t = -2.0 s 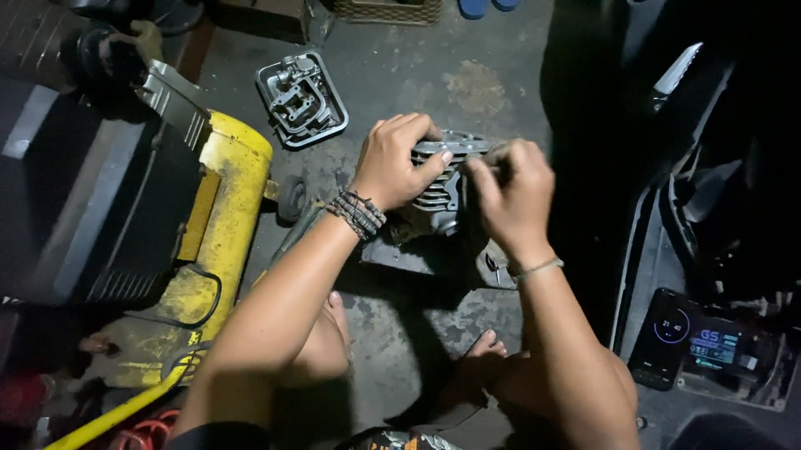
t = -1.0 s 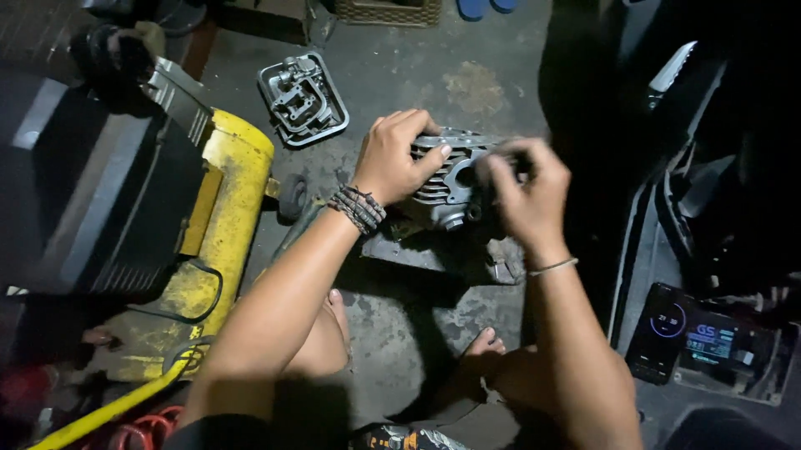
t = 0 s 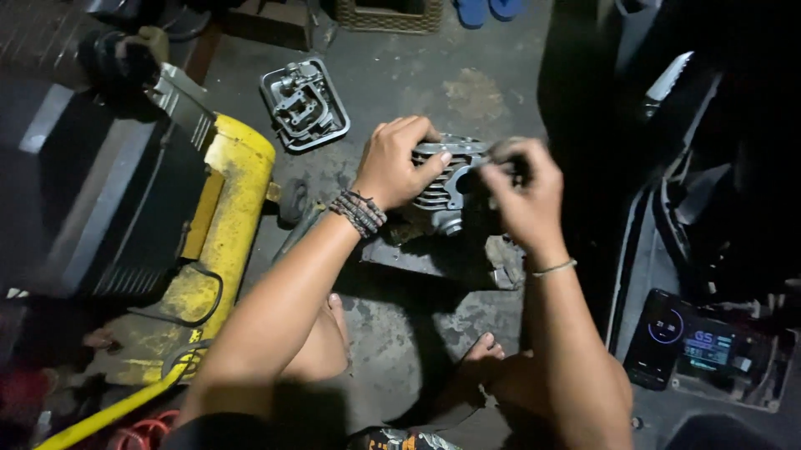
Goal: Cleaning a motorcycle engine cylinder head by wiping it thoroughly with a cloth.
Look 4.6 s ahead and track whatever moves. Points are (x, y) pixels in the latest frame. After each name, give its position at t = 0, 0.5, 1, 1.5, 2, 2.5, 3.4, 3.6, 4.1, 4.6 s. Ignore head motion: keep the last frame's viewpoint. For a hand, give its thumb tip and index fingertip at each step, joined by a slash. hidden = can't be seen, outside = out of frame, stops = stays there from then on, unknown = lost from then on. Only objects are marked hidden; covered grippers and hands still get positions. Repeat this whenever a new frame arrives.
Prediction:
dirty grey cloth: (496, 181) (500, 182) (497, 178) (503, 167) (510, 174) (501, 167) (506, 166) (499, 168) (507, 168) (506, 165)
right hand: (480, 166)/(495, 163) (489, 164)/(504, 166) (488, 164)/(497, 159) (481, 188)/(491, 172) (507, 178)/(514, 165) (481, 186)/(487, 172) (483, 190)/(494, 186) (483, 171)/(483, 168) (488, 193)/(492, 188) (487, 176)/(492, 174)

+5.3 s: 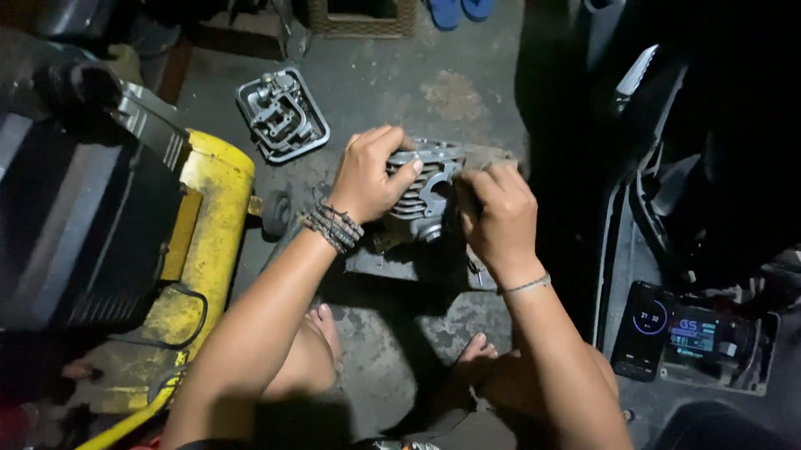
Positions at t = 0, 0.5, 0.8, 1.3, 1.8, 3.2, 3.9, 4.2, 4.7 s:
dirty grey cloth: (482, 162) (476, 171) (475, 171) (485, 182) (487, 181) (466, 181) (462, 181) (469, 177) (464, 173)
right hand: (459, 183)/(458, 180) (456, 193)/(457, 189) (457, 199)/(460, 196) (483, 194)/(484, 187) (475, 185)/(478, 181) (444, 223)/(448, 215) (436, 229)/(435, 226) (449, 211)/(453, 206) (446, 220)/(457, 216)

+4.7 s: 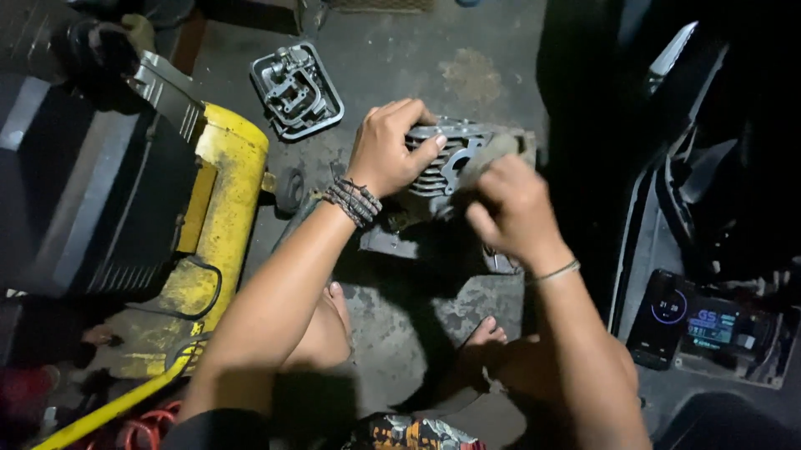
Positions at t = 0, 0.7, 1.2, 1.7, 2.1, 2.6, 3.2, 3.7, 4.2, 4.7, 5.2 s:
dirty grey cloth: (492, 155) (487, 159) (491, 151) (497, 158) (492, 162) (467, 155) (483, 166) (458, 168) (459, 158) (505, 168) (498, 141)
left hand: (447, 143)/(433, 127) (446, 143)/(433, 127) (448, 143)/(434, 128) (451, 143)/(437, 129) (448, 141)/(437, 129) (446, 133)/(435, 128) (433, 120)/(428, 140) (432, 119)/(425, 136) (430, 121)/(427, 140) (434, 123)/(429, 139) (436, 126)/(429, 139)
right hand: (470, 203)/(482, 199) (454, 211)/(451, 202) (481, 185)/(467, 178) (507, 153)/(492, 144) (507, 145)/(493, 133) (455, 185)/(447, 173) (527, 135)/(518, 115) (485, 165)/(483, 142) (481, 151)/(473, 134) (584, 128)/(583, 112) (443, 211)/(472, 139)

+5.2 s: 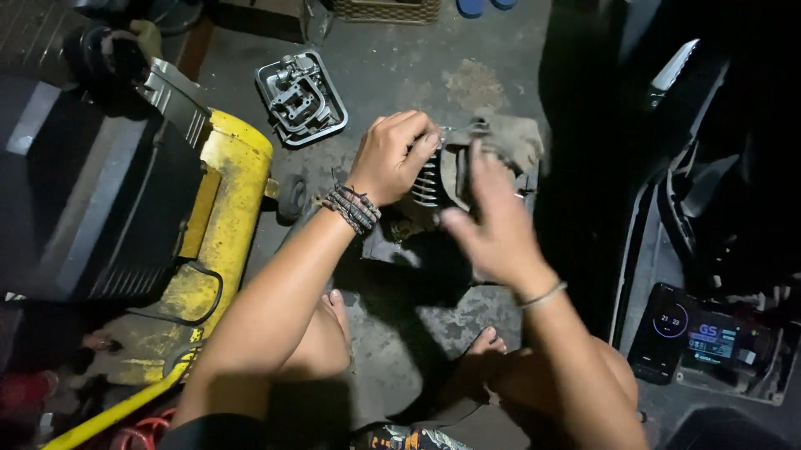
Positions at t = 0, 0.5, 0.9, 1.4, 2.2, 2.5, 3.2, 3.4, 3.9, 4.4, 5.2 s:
dirty grey cloth: (498, 148) (509, 156) (567, 145) (505, 194) (506, 194) (510, 197) (517, 201) (513, 205) (508, 207) (496, 208) (506, 199)
right hand: (443, 216)/(473, 146) (459, 209)/(510, 154) (628, 181)/(642, 132) (486, 242)/(495, 210) (473, 207)/(488, 207) (536, 197)/(543, 204) (487, 220)/(481, 203) (502, 212)/(499, 201) (479, 218)/(476, 206) (503, 202)/(501, 198) (509, 177)/(505, 170)

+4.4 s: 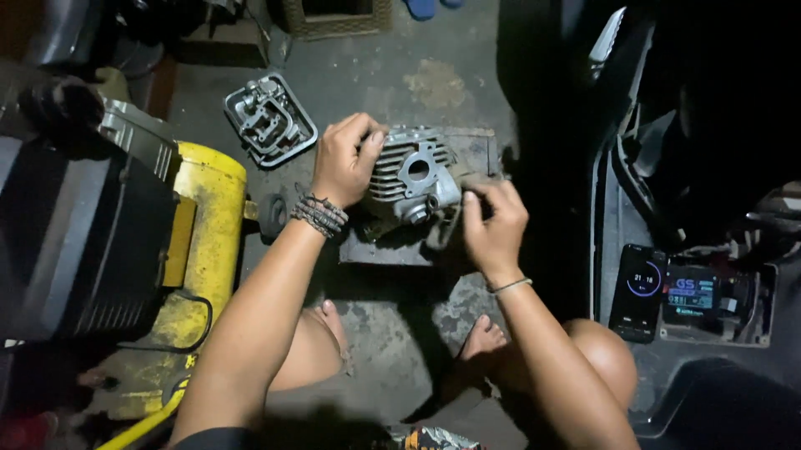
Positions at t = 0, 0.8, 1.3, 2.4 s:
right hand: (468, 193)/(465, 189) (471, 169)/(466, 163) (448, 179)/(443, 170) (438, 221)/(431, 203)

